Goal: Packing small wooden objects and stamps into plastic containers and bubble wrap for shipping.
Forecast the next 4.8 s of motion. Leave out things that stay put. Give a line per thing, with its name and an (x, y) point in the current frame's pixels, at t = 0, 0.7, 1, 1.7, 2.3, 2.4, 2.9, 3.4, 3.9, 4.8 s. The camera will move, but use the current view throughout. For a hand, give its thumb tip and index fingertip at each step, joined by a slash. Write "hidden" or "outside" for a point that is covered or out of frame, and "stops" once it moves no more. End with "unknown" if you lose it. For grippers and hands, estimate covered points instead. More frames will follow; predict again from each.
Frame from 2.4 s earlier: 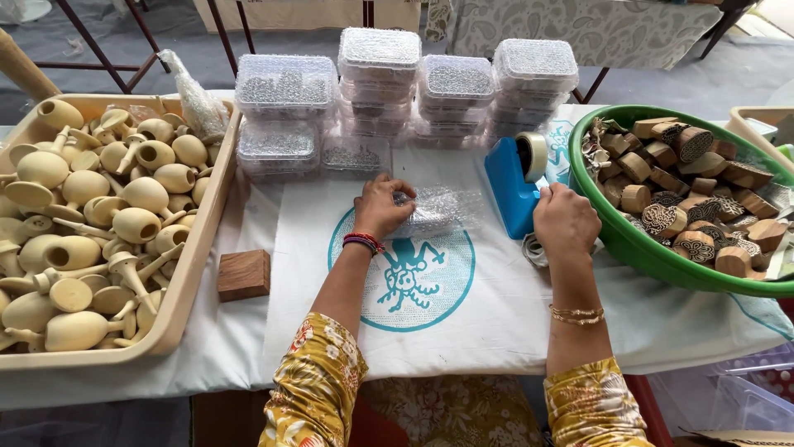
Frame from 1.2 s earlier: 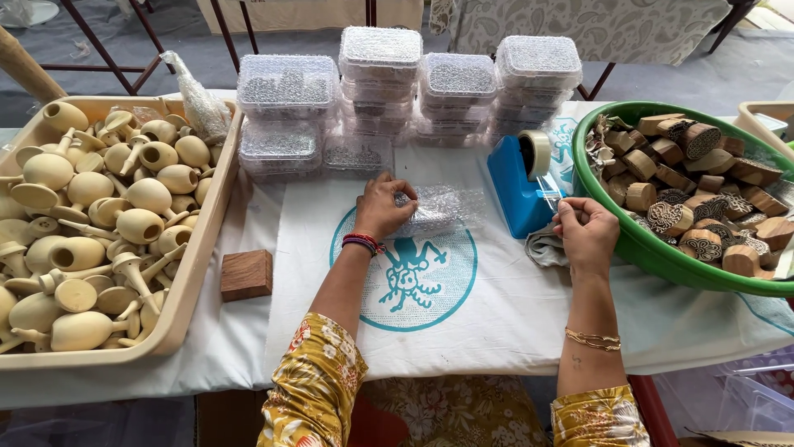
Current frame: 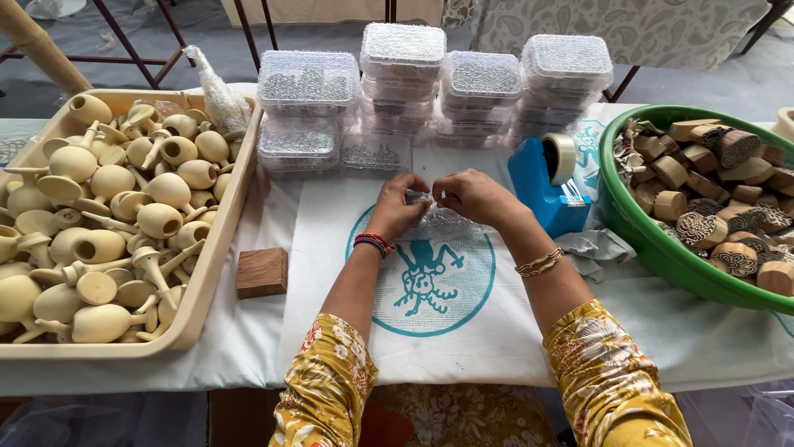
bubble-wrapped plastic box of wooden stamps: (439, 217) (439, 211) (437, 211) (424, 211) (424, 210) (431, 209) (432, 168) (422, 179) (419, 175) (423, 192)
left hand: (430, 203)/(424, 193) (428, 202)/(427, 186) (428, 202)/(426, 184) (392, 170)/(374, 161) (395, 218)/(381, 216) (395, 208)/(383, 207) (412, 165)/(417, 161) (415, 168)/(414, 163) (408, 163)/(385, 153) (405, 173)/(394, 139)
right hand: (438, 203)/(437, 198) (443, 191)/(452, 171) (439, 192)/(454, 165) (450, 183)/(451, 170) (440, 237)/(445, 185) (439, 230)/(448, 182) (427, 194)/(437, 160) (419, 204)/(426, 169) (422, 190)/(440, 162) (442, 169)/(439, 147)

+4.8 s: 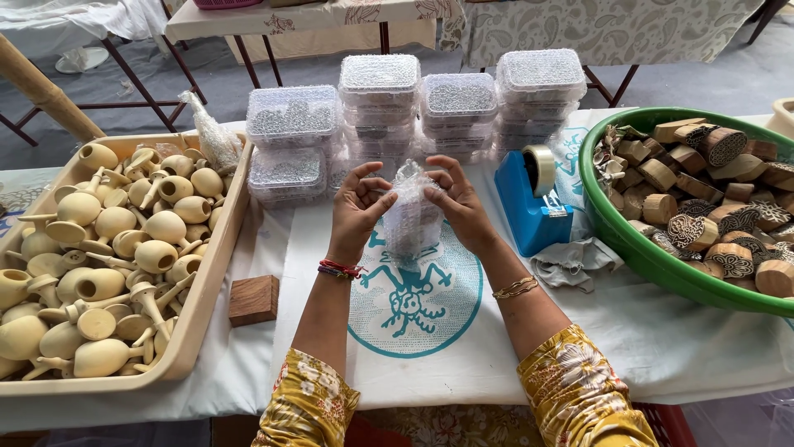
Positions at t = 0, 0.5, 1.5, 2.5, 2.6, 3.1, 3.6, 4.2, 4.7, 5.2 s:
left hand: (392, 197)/(379, 164) (398, 202)/(407, 194) (404, 206)/(409, 194) (409, 207)/(405, 192) (410, 210)/(406, 193) (412, 217)/(408, 196) (418, 207)/(398, 184) (429, 211)/(408, 188) stops
right hand: (427, 190)/(423, 169) (421, 204)/(415, 192) (416, 205)/(410, 196) (417, 210)/(416, 201) (418, 210)/(415, 198) (422, 211)/(418, 188) (541, 196)/(551, 190) (570, 204)/(577, 208) (567, 202)/(570, 206) (574, 199)/(576, 205)

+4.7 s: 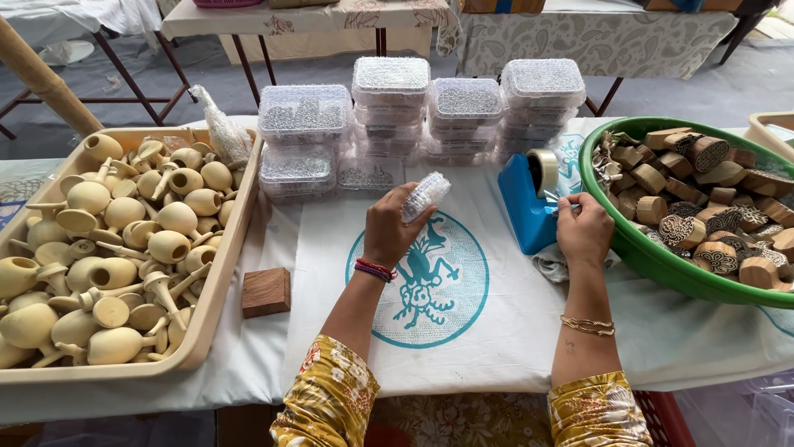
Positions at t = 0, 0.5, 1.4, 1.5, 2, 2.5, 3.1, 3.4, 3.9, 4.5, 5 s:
bubble-wrapped plastic box of wooden stamps: (423, 200) (424, 200) (423, 201) (425, 200) (424, 201) (430, 203) (393, 184) (374, 169) (445, 172) (426, 210) (429, 208)
strip of clear tape: (553, 197) (559, 201) (533, 231) (498, 213) (434, 193) (434, 197) hidden hidden hidden hidden hidden
left hand: (436, 208)/(416, 184) (437, 209)/(417, 185) (423, 192)/(407, 176) (426, 195)/(412, 177) (428, 200)/(413, 182) (432, 204)/(418, 187) (357, 179)/(363, 174) (323, 182)/(333, 168) (410, 208)/(409, 191) (408, 195)/(414, 186) (416, 198)/(415, 183)
right hand: (561, 199)/(564, 204) (569, 196)/(570, 202) (538, 232)/(540, 231) (500, 218)/(498, 217) (441, 197)/(438, 195) (439, 197)/(463, 191) (453, 190)/(462, 178) (419, 228)/(417, 224) (465, 194)/(460, 176) (436, 218)/(434, 193) (436, 208)/(435, 195)

